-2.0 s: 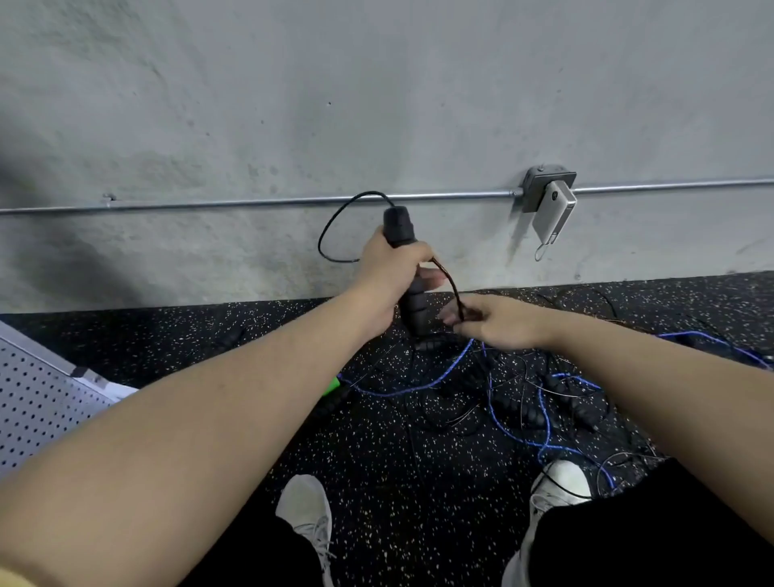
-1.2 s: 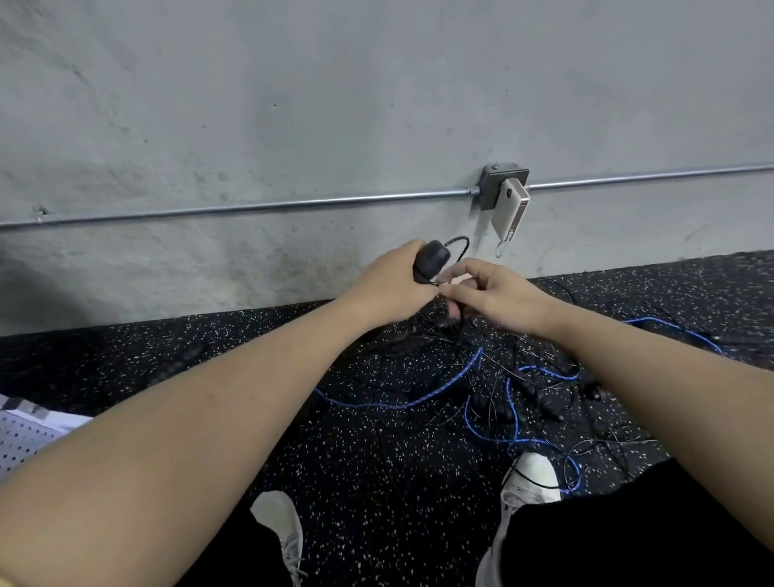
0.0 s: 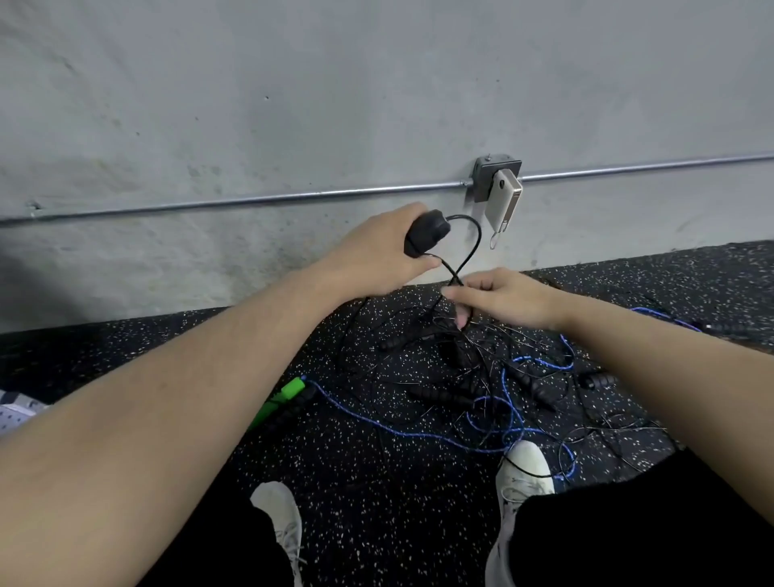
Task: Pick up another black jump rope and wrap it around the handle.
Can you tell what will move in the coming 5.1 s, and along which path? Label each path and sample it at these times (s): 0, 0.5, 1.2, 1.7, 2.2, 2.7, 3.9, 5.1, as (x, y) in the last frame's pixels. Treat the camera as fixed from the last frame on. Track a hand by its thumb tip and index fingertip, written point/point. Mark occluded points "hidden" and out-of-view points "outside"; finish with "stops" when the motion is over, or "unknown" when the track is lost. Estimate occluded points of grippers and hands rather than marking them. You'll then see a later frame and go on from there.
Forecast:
black jump rope with foam handles: (424, 235) (326, 211) (408, 240) (318, 205) (284, 227) (357, 223) (371, 222) (407, 232)
left hand: (441, 259)/(430, 234) (339, 224)/(322, 208) (430, 268)/(421, 246) (340, 220)/(324, 202) (298, 249)/(299, 228) (386, 242)/(373, 225) (398, 242)/(385, 222) (428, 251)/(422, 237)
right hand: (444, 294)/(457, 319) (441, 259)/(425, 263) (427, 259)/(427, 271) (441, 315)/(451, 330) (400, 270)/(397, 278) (383, 250)/(387, 277) (411, 309)/(436, 316) (452, 329)/(472, 333)

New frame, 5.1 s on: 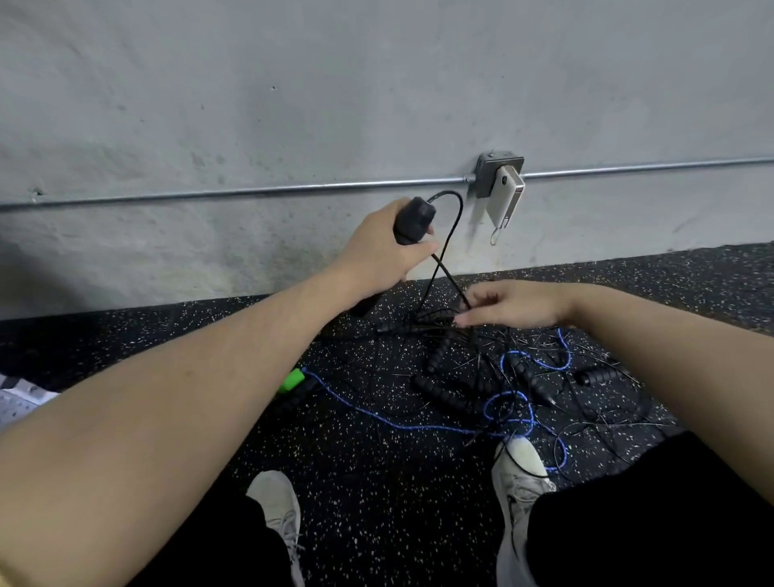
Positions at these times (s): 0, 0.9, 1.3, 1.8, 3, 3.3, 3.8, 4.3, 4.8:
black jump rope with foam handles: (412, 223) (443, 246) (406, 227) (473, 264) (454, 241) (454, 231) (396, 244) (496, 262) (456, 244)
left hand: (433, 242)/(428, 227) (460, 274)/(447, 252) (428, 244)/(422, 225) (491, 286)/(486, 268) (473, 266)/(470, 250) (472, 257)/(474, 235) (419, 261)/(413, 241) (511, 288)/(513, 272) (472, 261)/(472, 245)
right hand: (455, 320)/(474, 324) (450, 288)/(460, 307) (486, 300)/(489, 317) (490, 284)/(485, 293) (479, 276)/(470, 287) (476, 296)/(480, 316) (509, 317)/(504, 325) (510, 290)/(508, 306) (529, 316)/(542, 336)

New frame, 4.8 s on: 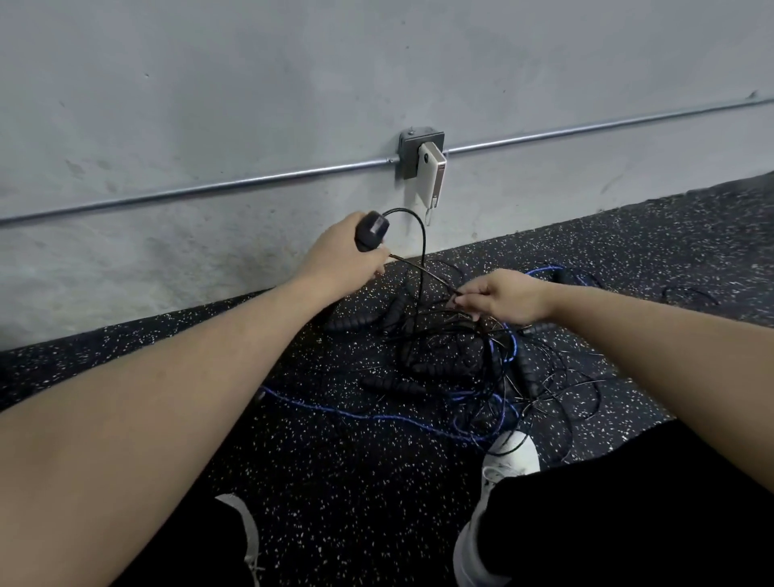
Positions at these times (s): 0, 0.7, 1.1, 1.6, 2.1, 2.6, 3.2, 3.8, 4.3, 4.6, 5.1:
black jump rope with foam handles: (370, 232) (400, 228) (347, 231) (411, 245) (352, 227) (401, 246) (357, 225) (323, 274) (366, 319) (340, 322) (296, 278)
left hand: (387, 249)/(385, 232) (425, 245)/(418, 237) (374, 247)/(362, 232) (429, 266)/(424, 250) (379, 239)/(370, 225) (427, 267)/(422, 249) (381, 232)/(367, 212) (334, 223)/(320, 223) (391, 308)/(382, 266) (356, 290)/(338, 259) (300, 231)/(300, 224)
right hand: (455, 298)/(471, 317) (452, 318)/(451, 325) (450, 281)/(456, 294) (427, 281)/(434, 304) (448, 290)/(451, 309) (426, 263)/(421, 276) (444, 264)/(438, 281) (461, 202)/(440, 214) (429, 151)/(409, 150) (410, 157)/(385, 158) (300, 269)/(299, 243)

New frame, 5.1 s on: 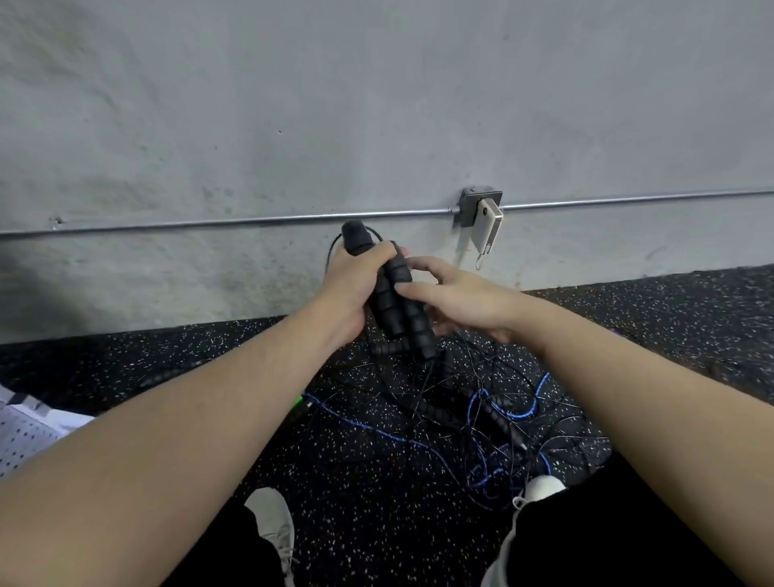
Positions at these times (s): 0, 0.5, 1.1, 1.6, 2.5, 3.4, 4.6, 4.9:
black jump rope with foam handles: (389, 290) (408, 262) (395, 259) (399, 263) (401, 277) (415, 294) (403, 241) (366, 217)
left hand: (397, 255)/(398, 250) (382, 226)/(395, 237) (380, 232)/(410, 239) (389, 234)/(417, 248) (415, 249)/(429, 236) (417, 274)/(426, 311) (399, 248)/(402, 223) (366, 216)/(369, 205)
right hand: (398, 282)/(395, 264) (420, 239)/(414, 236) (408, 247)/(402, 232) (411, 246)/(410, 236) (434, 223)/(429, 216) (445, 224)/(482, 253) (457, 209)/(458, 222) (421, 230)/(407, 214)

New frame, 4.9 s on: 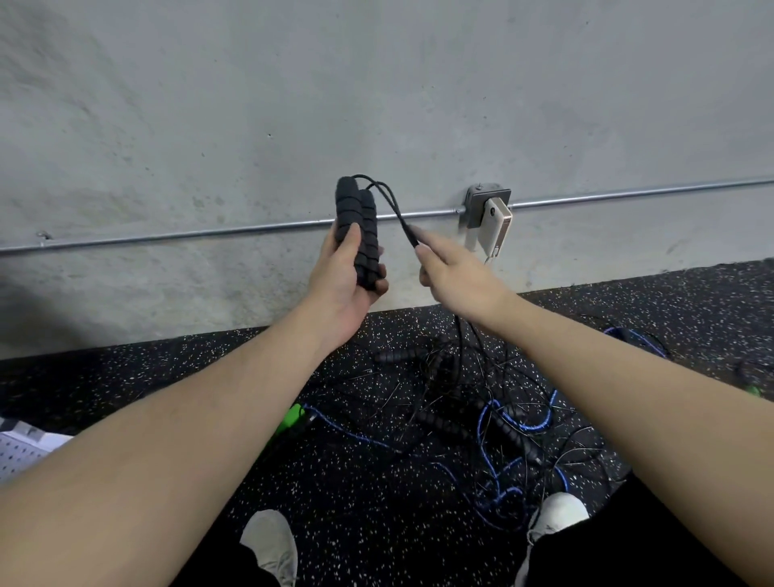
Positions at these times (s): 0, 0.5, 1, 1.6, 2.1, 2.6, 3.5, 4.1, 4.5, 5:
black jump rope with foam handles: (360, 230) (355, 225) (362, 224) (391, 224) (449, 313) (441, 367) (384, 265) (406, 241) (420, 234) (402, 237)
left hand: (360, 228)/(363, 216) (382, 238)/(371, 227) (376, 235)/(386, 246) (386, 249)/(410, 252) (417, 341)/(451, 320) (424, 383)/(416, 346) (397, 293)/(374, 272) (412, 296)/(408, 248) (400, 242)/(402, 261) (381, 245)/(392, 260)
right hand: (421, 243)/(406, 225) (389, 278)/(371, 248) (409, 274)/(395, 293) (447, 296)/(466, 319) (464, 313)/(458, 317) (424, 312)/(431, 310) (390, 260)/(403, 275) (394, 263)/(431, 295) (401, 251)/(435, 277) (384, 261)/(402, 291)

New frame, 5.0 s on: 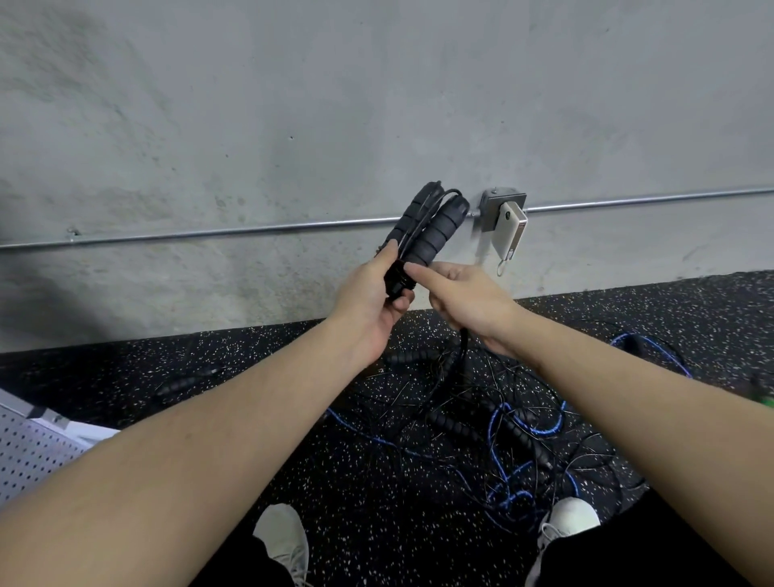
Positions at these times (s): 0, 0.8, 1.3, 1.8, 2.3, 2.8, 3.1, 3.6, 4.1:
black jump rope with foam handles: (423, 238) (458, 245) (473, 358) (464, 354) (448, 328) (430, 296) (440, 259) (432, 229) (428, 239)
left hand: (402, 246)/(412, 261) (417, 254)/(431, 266) (451, 332)/(452, 323) (458, 342)/(451, 319) (450, 300)/(447, 286) (431, 281)/(429, 270) (420, 256)/(417, 256) (392, 231)/(407, 247) (408, 249)/(418, 261)
right hand: (406, 261)/(423, 291) (446, 302)/(484, 318) (454, 316)/(460, 312) (440, 293)/(453, 304) (443, 276)/(443, 276) (440, 272)/(436, 292) (437, 260)/(444, 296) (432, 255)/(425, 255) (427, 268)/(422, 261)

